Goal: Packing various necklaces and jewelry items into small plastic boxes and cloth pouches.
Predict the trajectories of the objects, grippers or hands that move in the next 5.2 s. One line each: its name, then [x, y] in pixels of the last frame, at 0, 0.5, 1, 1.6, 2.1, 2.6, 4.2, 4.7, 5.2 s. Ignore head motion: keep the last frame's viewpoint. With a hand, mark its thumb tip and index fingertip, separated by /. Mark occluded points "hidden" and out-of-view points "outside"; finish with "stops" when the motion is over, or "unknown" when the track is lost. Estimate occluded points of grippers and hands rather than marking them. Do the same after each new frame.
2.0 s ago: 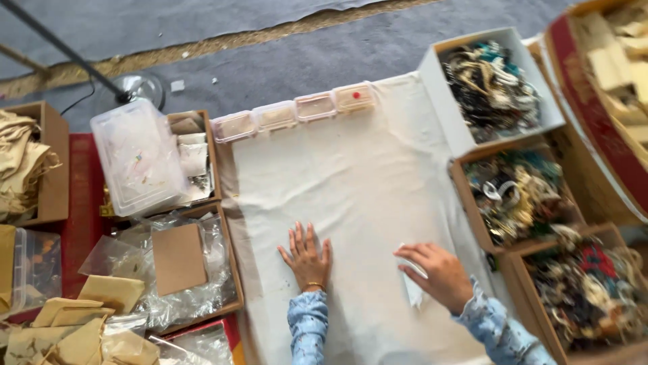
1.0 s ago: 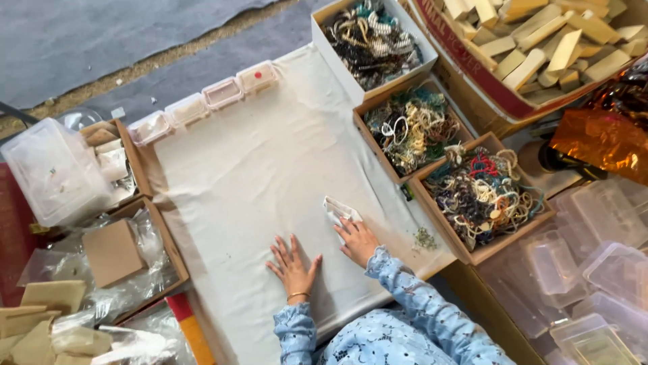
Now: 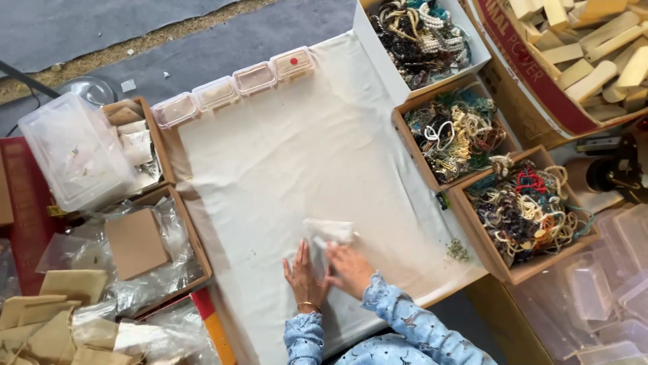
small white cloth: [330, 232] [320, 247] [322, 247] [322, 248] [321, 247] [320, 246] [320, 260] stops
right hand: [328, 276]/[331, 246] [392, 217]/[393, 203] [431, 192]/[430, 180] [425, 197]/[424, 186] [424, 227]/[424, 215] [428, 244]/[429, 233] [421, 234]/[419, 223] [415, 235]/[412, 225] [421, 213]/[421, 204]

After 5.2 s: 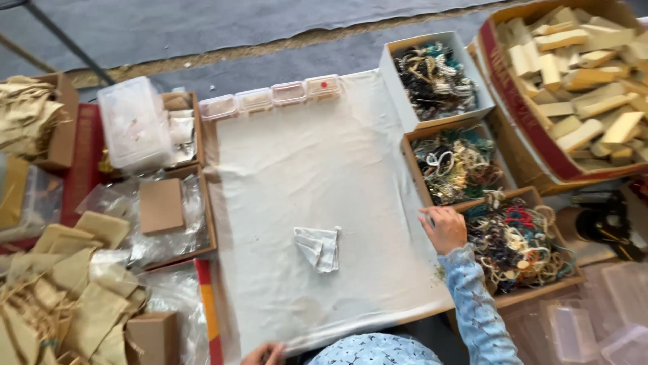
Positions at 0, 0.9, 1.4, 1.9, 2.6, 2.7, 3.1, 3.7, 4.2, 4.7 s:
small white cloth: [318, 248] [312, 232] [310, 229] [314, 231] [315, 228] [315, 229] [316, 227] [314, 229] [314, 231] [307, 230]
cream pearl necklace: hidden hidden hidden hidden hidden hidden hidden [470, 149] [454, 148] [330, 204]
thin brown bead necklace: hidden hidden hidden [476, 172] [498, 141] [502, 138] [476, 153] hidden hidden hidden
left hand: [283, 333]/[284, 333] [323, 244]/[313, 225] [323, 243]/[312, 224] [322, 242]/[309, 224] [322, 242]/[310, 224] [322, 241]/[310, 224] [321, 240]/[310, 224] [320, 241]/[309, 225] [322, 242]/[308, 225] [326, 221]/[304, 207]
right hand: [420, 218]/[421, 210] [439, 188]/[449, 178] [439, 191]/[452, 180] [475, 172]/[480, 161] [522, 120]/[527, 118] [529, 116]/[533, 115] [487, 145]/[490, 137] [486, 135]/[484, 129] [473, 127]/[470, 116] [355, 190]/[345, 185]

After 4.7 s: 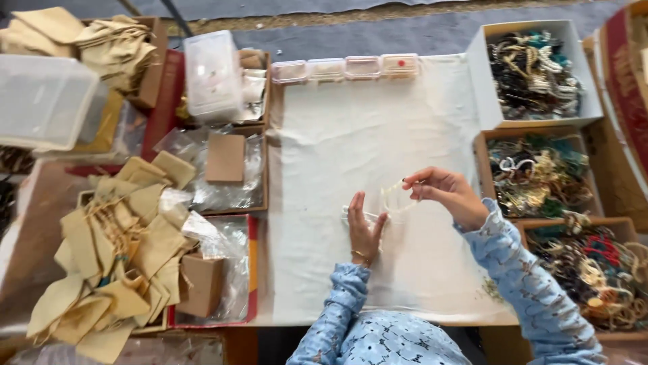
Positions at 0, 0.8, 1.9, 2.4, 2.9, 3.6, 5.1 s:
small white cloth: [362, 218] [370, 222] [370, 222] [370, 222] [370, 222] [366, 220] [347, 218]
cream pearl necklace: [396, 198] [390, 210] [387, 181] [387, 181] [387, 181] [387, 181] [373, 197]
left hand: [383, 213]/[362, 194] [344, 216]/[344, 211] unknown
right hand: [424, 188]/[413, 180] [434, 207]/[432, 199] unknown

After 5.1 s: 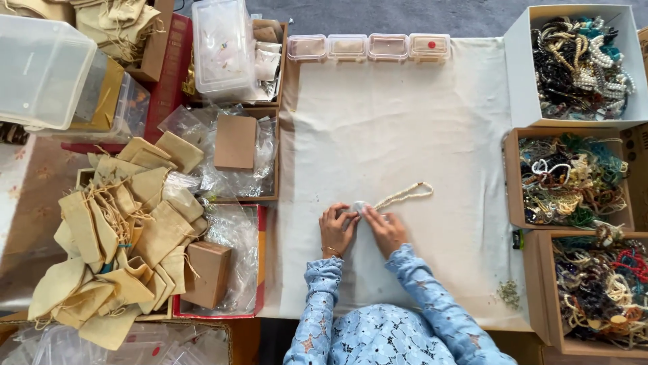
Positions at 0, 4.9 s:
small white cloth: [359, 208] [387, 200]
right hand: [380, 222]/[366, 206] [395, 220]/[386, 204]

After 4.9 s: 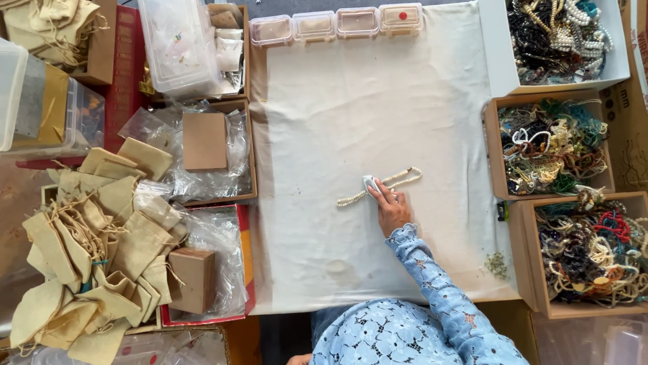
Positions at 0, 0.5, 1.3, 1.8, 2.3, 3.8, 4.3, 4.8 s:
small white cloth: [370, 184] [369, 184] [367, 181] [388, 179] [397, 176] [426, 165] stops
cream pearl necklace: [380, 188] [379, 188] [377, 185] [382, 184] [381, 184] [390, 181] stops
right hand: [380, 203]/[369, 188] [380, 201]/[368, 187] [378, 199]/[366, 184] [398, 196]/[387, 180] [411, 191]/[397, 175] [435, 181]/[424, 162] stops

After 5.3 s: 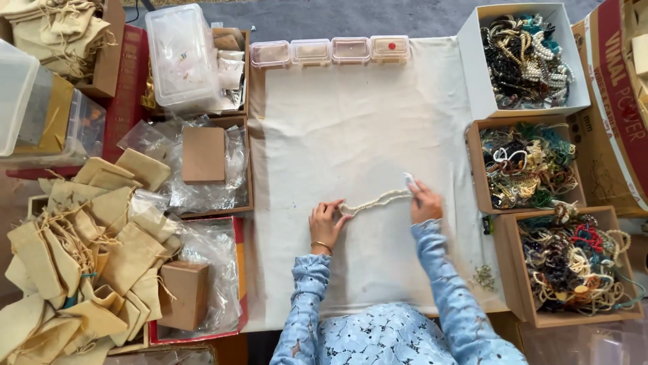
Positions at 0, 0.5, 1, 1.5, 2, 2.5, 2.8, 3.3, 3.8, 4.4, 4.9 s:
small white cloth: [410, 180] [411, 185] [401, 193] [355, 207] [362, 203] [415, 186] [414, 184] [382, 227] [346, 297] [362, 289] [366, 278]
cream pearl necklace: [378, 201] [380, 201] [379, 200] [385, 199] [385, 199] [381, 199] [379, 199] [389, 194] stops
left hand: [346, 213]/[340, 200] [348, 214]/[345, 211] [347, 214]/[344, 210] [345, 214]/[343, 210] [348, 214]/[346, 210] [347, 213]/[345, 209] [347, 214]/[344, 206] [361, 201]/[360, 198] [364, 196]/[365, 191] [387, 236]/[388, 230] [378, 237]/[380, 228]
right hand: [413, 195]/[410, 182] [418, 201]/[408, 185] [410, 209]/[398, 190] [370, 224]/[357, 209] [375, 217]/[364, 201] [421, 200]/[412, 184] [417, 196]/[412, 175] [393, 216]/[386, 219] [331, 287]/[331, 278] [344, 282]/[330, 267] [357, 271]/[338, 256]

